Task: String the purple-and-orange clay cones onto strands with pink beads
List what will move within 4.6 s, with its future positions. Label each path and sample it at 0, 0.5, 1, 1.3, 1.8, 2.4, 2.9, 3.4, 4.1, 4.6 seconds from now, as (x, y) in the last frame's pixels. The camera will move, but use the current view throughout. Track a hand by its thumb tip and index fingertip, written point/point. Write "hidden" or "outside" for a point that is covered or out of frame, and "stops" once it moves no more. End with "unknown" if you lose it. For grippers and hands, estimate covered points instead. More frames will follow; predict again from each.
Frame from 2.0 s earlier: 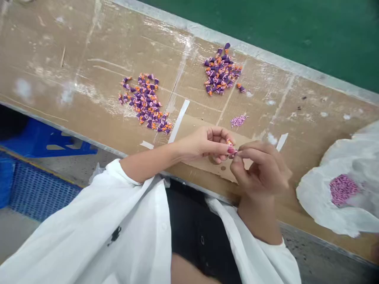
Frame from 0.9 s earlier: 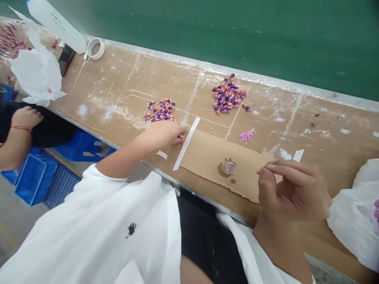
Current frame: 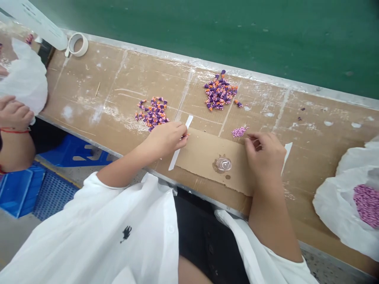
purple-and-orange clay cone: (185, 136) (242, 140) (230, 143) hidden hidden hidden (234, 145) (230, 135) (235, 147) (237, 152)
left hand: (184, 137)/(181, 139) (243, 145)/(240, 137) (238, 148)/(236, 147) (238, 154)/(241, 156) (244, 153)/(232, 152) (249, 161)/(234, 155) (238, 142)/(239, 144) (232, 135)/(232, 126) (238, 143)/(236, 140) (242, 149)/(238, 148)
right hand: (247, 139)/(244, 139) (247, 135)/(243, 138) (246, 147)/(245, 150) (238, 152)/(236, 156) (239, 153)/(238, 153) (238, 154)/(240, 158) (248, 155)/(251, 161) (233, 163)/(236, 169) (246, 158)/(249, 161) (240, 157)/(241, 161)

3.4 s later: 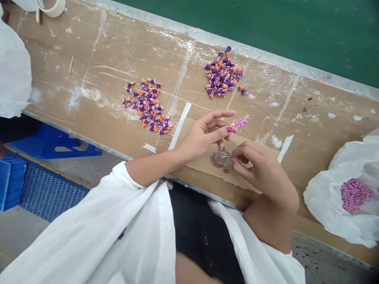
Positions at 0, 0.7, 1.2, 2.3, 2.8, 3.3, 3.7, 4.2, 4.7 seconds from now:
purple-and-orange clay cone: (233, 128) (238, 142) (241, 148) (240, 152) (235, 113) hidden hidden hidden hidden
left hand: (237, 128)/(236, 117) (244, 139)/(240, 133) (249, 146)/(240, 143) (254, 155)/(237, 147) (245, 114)/(231, 110) (197, 75)/(197, 78) (199, 85)/(200, 89) (203, 83)/(202, 89) (163, 125)/(163, 128)
right hand: (232, 158)/(235, 164) (249, 154)/(254, 158) (242, 152)/(245, 158) (242, 155)/(241, 160) (270, 156)/(276, 158) (272, 156)/(277, 159) (267, 154)/(274, 155) (270, 156)/(273, 161) (265, 153)/(269, 159)

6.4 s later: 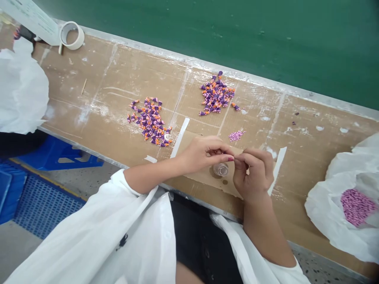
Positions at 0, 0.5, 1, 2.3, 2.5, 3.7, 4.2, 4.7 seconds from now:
purple-and-orange clay cone: hidden hidden hidden (224, 143) (229, 153) (230, 161) (223, 138) hidden

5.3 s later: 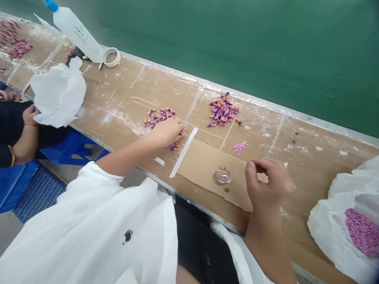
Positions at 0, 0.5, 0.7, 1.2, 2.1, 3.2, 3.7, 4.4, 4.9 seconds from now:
purple-and-orange clay cone: hidden (225, 144) (224, 145) hidden hidden (227, 148) (232, 162) (231, 165) (234, 164)
left hand: (179, 134)/(179, 136) (230, 149)/(223, 146) (227, 150)/(221, 144) (242, 167)/(234, 169) (243, 170)/(235, 173) (233, 152)/(237, 138) (241, 161)/(230, 160) (243, 165)/(231, 164) (240, 165)/(237, 162)
right hand: (252, 163)/(248, 165) (244, 151)/(240, 153) (244, 151)/(241, 155) (237, 165)/(235, 166) (234, 170)/(238, 170) (231, 178)/(234, 184) (235, 172)/(240, 176) (234, 173)/(235, 177) (238, 176)/(245, 174)

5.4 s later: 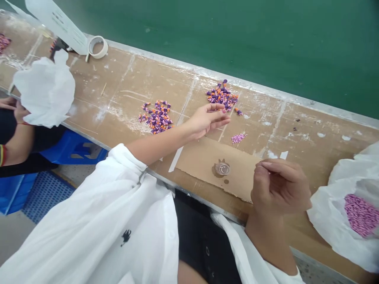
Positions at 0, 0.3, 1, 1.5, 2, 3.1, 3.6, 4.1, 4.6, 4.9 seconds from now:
purple-and-orange clay cone: hidden hidden hidden (230, 148) (222, 146) (211, 150) (213, 154) (212, 150) stops
left hand: (226, 113)/(224, 108) (219, 107)/(225, 89) (171, 105)/(173, 107) (233, 143)/(220, 154) (232, 145)/(217, 149) (240, 161)/(229, 160) (241, 166)/(229, 163) (240, 164)/(226, 160) stops
right hand: (254, 166)/(261, 166) (252, 167)/(260, 166) (255, 155)/(253, 156) (247, 138)/(245, 137) (250, 141)/(249, 143) (232, 160)/(233, 159) (230, 161)/(234, 162) (231, 160)/(233, 156) (230, 161)/(230, 157) (231, 160)/(231, 159)

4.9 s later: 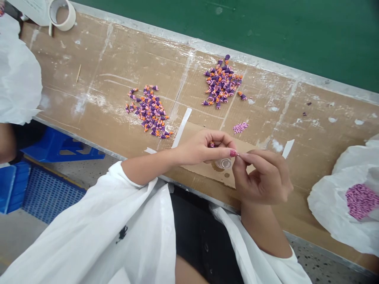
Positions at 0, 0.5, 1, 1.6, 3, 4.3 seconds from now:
purple-and-orange clay cone: (212, 144) (215, 136) (219, 128) (219, 126) (228, 143) (229, 150)
small pink bead: (237, 154) hidden hidden hidden (261, 159) hidden
left hand: (247, 163)/(230, 155) (242, 149)/(238, 146) (232, 130)/(225, 132) (234, 122)/(217, 131) (244, 136)/(226, 145) (249, 141)/(225, 155)
right hand: (234, 155)/(236, 156) (247, 162)/(253, 169) (242, 162)/(244, 170) (238, 164)/(241, 171) (254, 156)/(259, 163) (240, 160)/(244, 169)

